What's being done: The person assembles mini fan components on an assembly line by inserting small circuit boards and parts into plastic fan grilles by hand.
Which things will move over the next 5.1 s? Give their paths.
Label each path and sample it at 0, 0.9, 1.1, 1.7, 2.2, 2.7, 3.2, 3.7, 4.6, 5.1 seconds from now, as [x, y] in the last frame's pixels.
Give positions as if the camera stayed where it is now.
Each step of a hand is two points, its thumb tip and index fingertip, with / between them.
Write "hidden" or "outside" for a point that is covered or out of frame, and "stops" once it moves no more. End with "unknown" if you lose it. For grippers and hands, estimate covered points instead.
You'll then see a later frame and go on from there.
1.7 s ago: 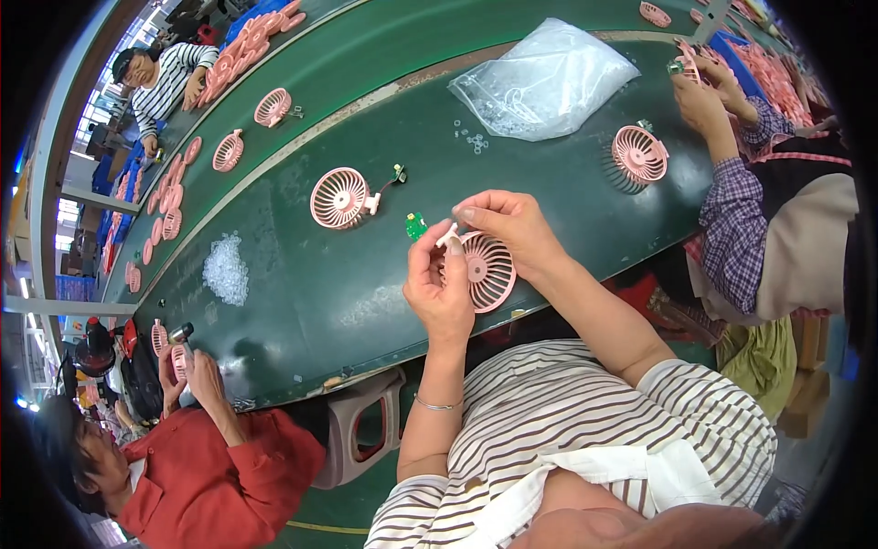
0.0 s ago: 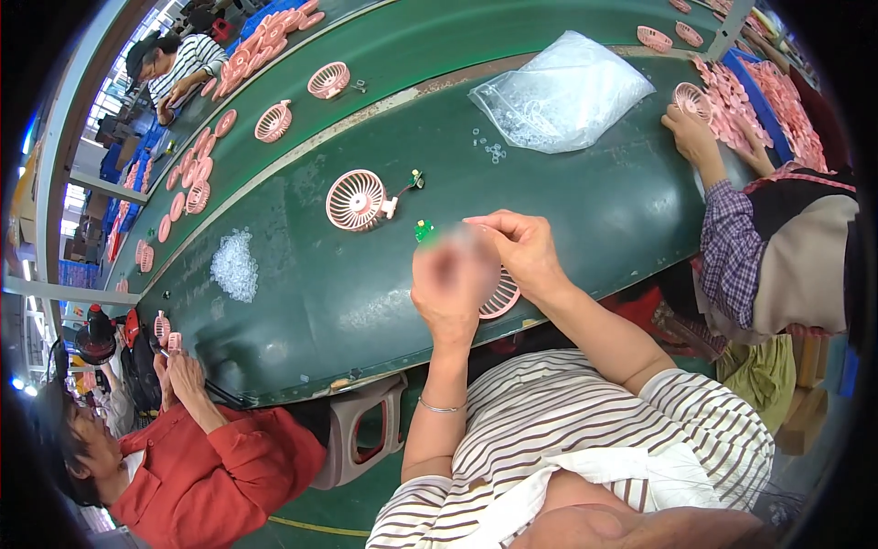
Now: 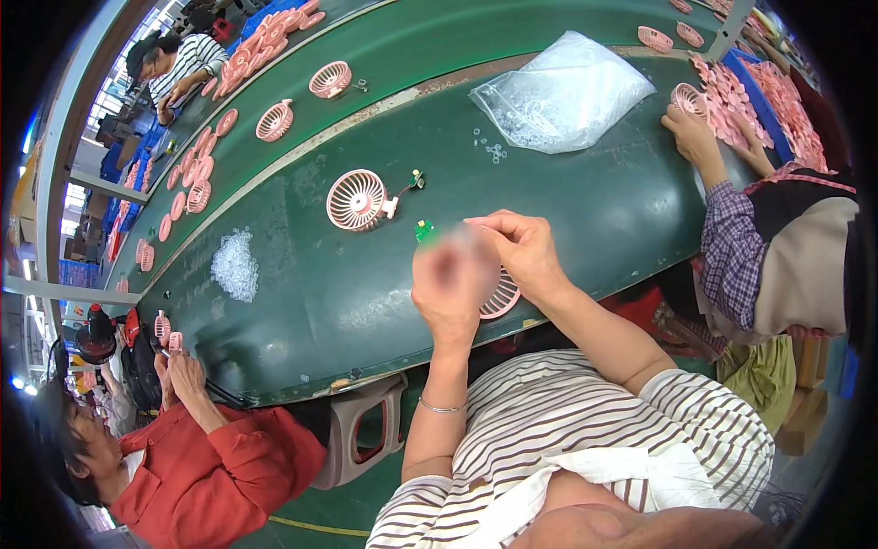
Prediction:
pink fan grille with circuit board: [487, 283] [490, 277] [496, 266] [635, 170] stops
pink fan grille with circuit board: [357, 200] [357, 200] [357, 200] [378, 235] [486, 232] stops
pink fan grille with circuit board: [329, 80] [329, 80] [329, 80] [329, 80] [329, 80] [375, 60] [402, 240] [369, 273] [416, 286] [430, 333]
left hand: [467, 249]/[453, 238] [466, 244]/[459, 229] [476, 234]/[465, 221] [383, 218]/[382, 207] [399, 129]/[394, 134] [386, 81]/[385, 84] [398, 305]/[403, 275] [402, 297]/[413, 277] [423, 297]/[364, 291] [410, 302]/[392, 288]
right hand: [476, 231]/[467, 224] [481, 246]/[466, 237] [496, 231]/[480, 214] [594, 149]/[589, 134] [471, 132]/[477, 127] [474, 148]/[470, 143] [463, 115]/[459, 107] [514, 210]/[505, 201] [490, 248]/[484, 237] [473, 256]/[466, 248]

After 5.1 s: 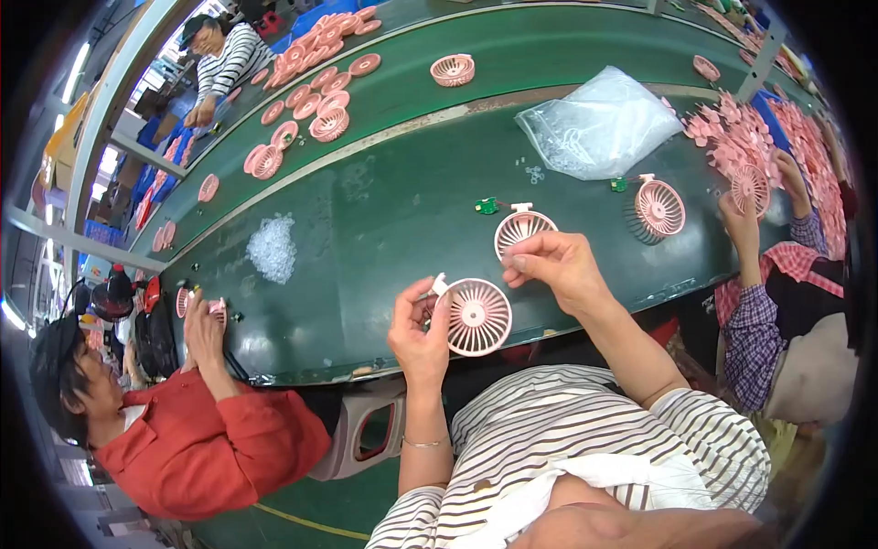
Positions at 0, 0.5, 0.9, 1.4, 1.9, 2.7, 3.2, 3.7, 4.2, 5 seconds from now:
pink fan grille with circuit board: [525, 240] [525, 240] [525, 240] [525, 240] [525, 240] [521, 255] [517, 264] [502, 268] [486, 281] [487, 295]
pink fan grille with circuit board: [475, 317] [507, 337] [497, 347] [493, 350] [499, 334] [681, 151] [681, 151] hidden hidden hidden
pink fan grille with circuit board: [453, 69] [453, 69] [453, 69] [453, 69] [453, 69] [453, 69] [474, 50] [430, 137] stops
left hand: [447, 298]/[433, 283] [491, 310]/[478, 283] [485, 312]/[465, 297] [483, 317]/[464, 303] [486, 306]/[471, 284] [503, 229]/[502, 219] [502, 236]/[499, 216] [482, 243]/[473, 223] [468, 261]/[455, 240] [472, 275]/[454, 263]
right hand: [515, 260]/[508, 253] [500, 282]/[496, 274] [495, 285]/[492, 279] [492, 295]/[487, 288] [496, 306]/[480, 285] [607, 135]/[611, 123] [498, 75]/[497, 70] [518, 162]/[507, 159] [478, 214]/[476, 210] [480, 264]/[473, 252]

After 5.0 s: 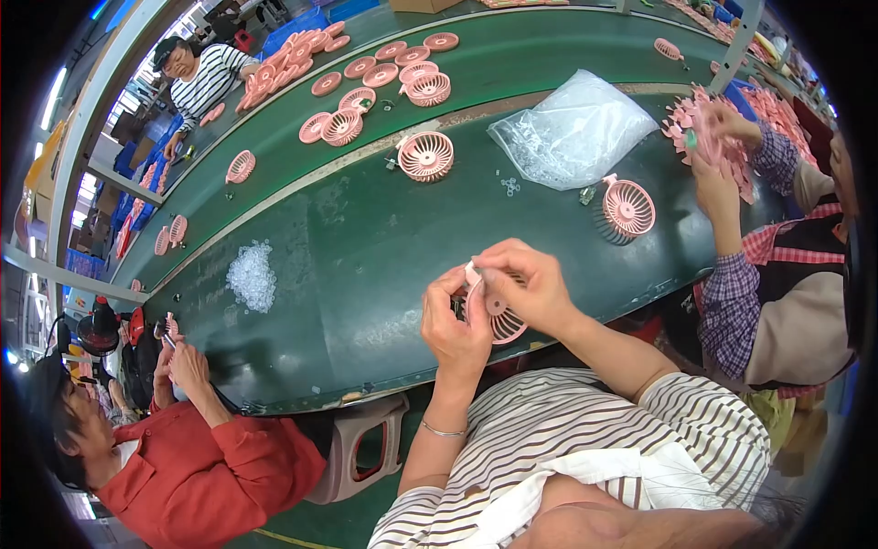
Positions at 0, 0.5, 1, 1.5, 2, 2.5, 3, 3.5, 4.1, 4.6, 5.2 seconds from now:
pink fan grille with circuit board: [495, 305] [502, 304] [625, 212] stops
pink fan grille with circuit board: [425, 156] [425, 156] [433, 152] [463, 257] [482, 300] [479, 310] [490, 318] [496, 324] [498, 323] [497, 330] [492, 328]
pink fan grille with circuit board: [428, 89] [428, 89] [428, 89] [475, 71] [413, 180] [417, 188] stops
left hand: [479, 286]/[461, 275] [491, 286]/[488, 264] [414, 136]/[377, 123] [445, 238]/[432, 215] [463, 281]/[458, 257] [459, 285]/[452, 263] [477, 292]/[464, 271] [482, 297]/[465, 274] [482, 299]/[458, 283] [483, 306]/[462, 293] [477, 302]/[459, 290]
right hand: [487, 275]/[480, 264] [501, 285]/[489, 268] [637, 187]/[643, 184] [478, 91]/[473, 81] [446, 183]/[427, 167] [501, 173]/[497, 169] [479, 267]/[479, 262] [481, 276]/[483, 271] [488, 277]/[487, 273] [490, 282]/[487, 278] [488, 302]/[480, 290]

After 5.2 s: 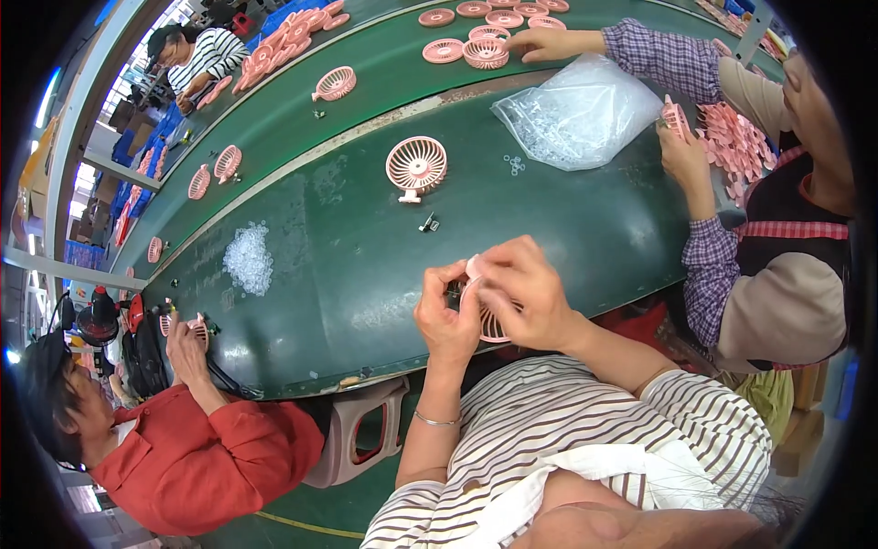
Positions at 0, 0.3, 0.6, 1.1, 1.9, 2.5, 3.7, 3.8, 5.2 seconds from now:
pink fan grille with circuit board: [494, 307] [496, 301] [490, 294] [452, 302] [482, 310] [485, 311] [648, 203] stops
pink fan grille with circuit board: [486, 54] [486, 54] [486, 54] [486, 54] [486, 54] [486, 54] [408, 152] [405, 158] [471, 274]
left hand: [478, 281]/[460, 269] [485, 278]/[450, 243] [464, 267]/[448, 247] [424, 274]/[407, 259] [473, 290]/[457, 274] [468, 291]/[454, 269] [372, 150]/[368, 147] [367, 165]/[361, 164] [466, 306]/[429, 282]
right hand: [490, 281]/[481, 269] [498, 264]/[487, 246] [501, 242]/[491, 230] [488, 275]/[485, 265] [476, 265]/[470, 261] [496, 294]/[478, 272] [542, 182]/[539, 171] [537, 179]/[535, 169] [490, 256]/[490, 248]

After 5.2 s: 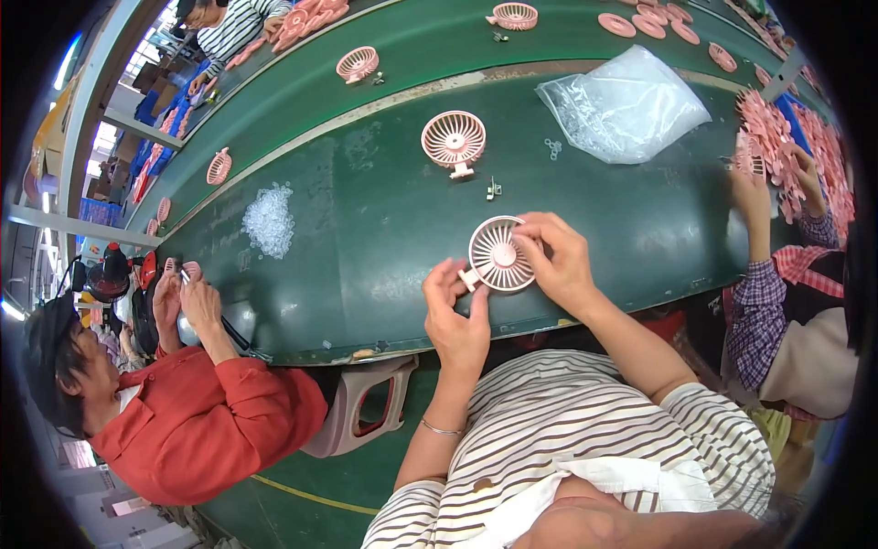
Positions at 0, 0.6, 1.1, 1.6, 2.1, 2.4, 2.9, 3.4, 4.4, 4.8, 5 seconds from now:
pink fan grille with circuit board: [453, 139] [453, 139] [453, 139] [444, 156] [480, 220] [510, 239] [532, 283] [527, 289] [521, 283] stops
pink fan grille with circuit board: [503, 254] [533, 258] [611, 224] [676, 202] stops
left hand: [490, 287]/[455, 258] [495, 279]/[476, 265] [496, 248]/[489, 220] [450, 186]/[447, 173] [473, 193]/[470, 164] [502, 212]/[493, 196] [516, 256]/[502, 234] [521, 263]/[499, 249] [514, 262]/[493, 249] stops
right hand: [522, 238]/[522, 230] [555, 261]/[560, 252] [634, 214]/[636, 209] [650, 210]/[653, 203] [569, 223]/[567, 217] [545, 205]/[542, 202] [531, 227]/[528, 223] [527, 235]/[521, 232] [539, 253]/[524, 233] [535, 245]/[517, 235] [532, 251]/[516, 233]

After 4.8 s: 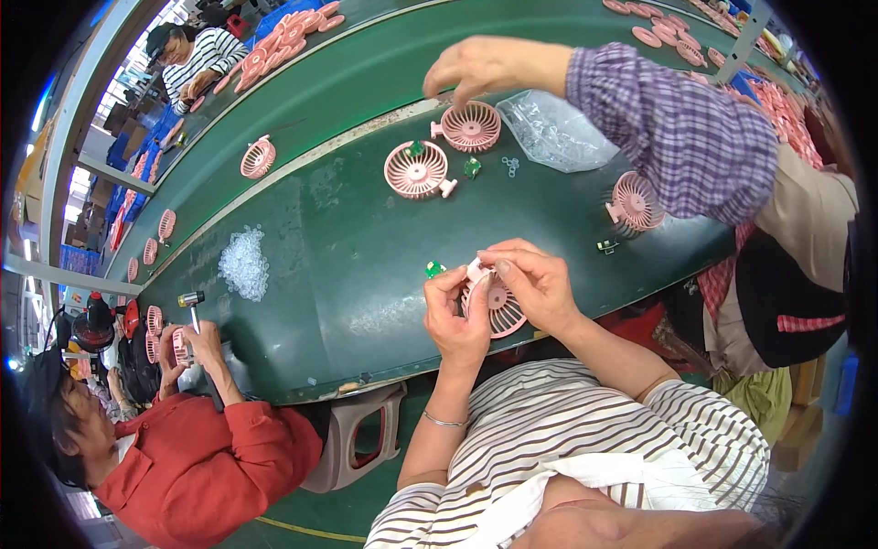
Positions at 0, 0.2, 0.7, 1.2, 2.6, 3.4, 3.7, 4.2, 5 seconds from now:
pink fan grille with circuit board: [494, 301] [493, 300] [496, 303] [627, 201] [650, 190] stops
pink fan grille with circuit board: [416, 169] [416, 169] [416, 169] [419, 174] [482, 290] [495, 309] [492, 309] [490, 303] [648, 201]
pink fan grille with circuit board: [471, 126] [471, 126] [471, 126] [471, 126] [471, 126] [471, 126] [471, 126] [471, 126] [475, 144]
left hand: [484, 281]/[460, 270] [483, 280]/[461, 269] [479, 277]/[469, 261] [397, 169]/[389, 149] [447, 262]/[436, 235] [481, 285]/[463, 268] [481, 284]/[463, 270] [470, 280]/[456, 255] [453, 167]/[417, 176]
right hand: [502, 265]/[483, 257] [500, 271]/[482, 255] [499, 283]/[481, 260] [640, 178]/[643, 173] [508, 230]/[506, 226] [492, 260]/[487, 256] [489, 262]/[485, 257] [498, 268]/[477, 248] [661, 183]/[671, 172]

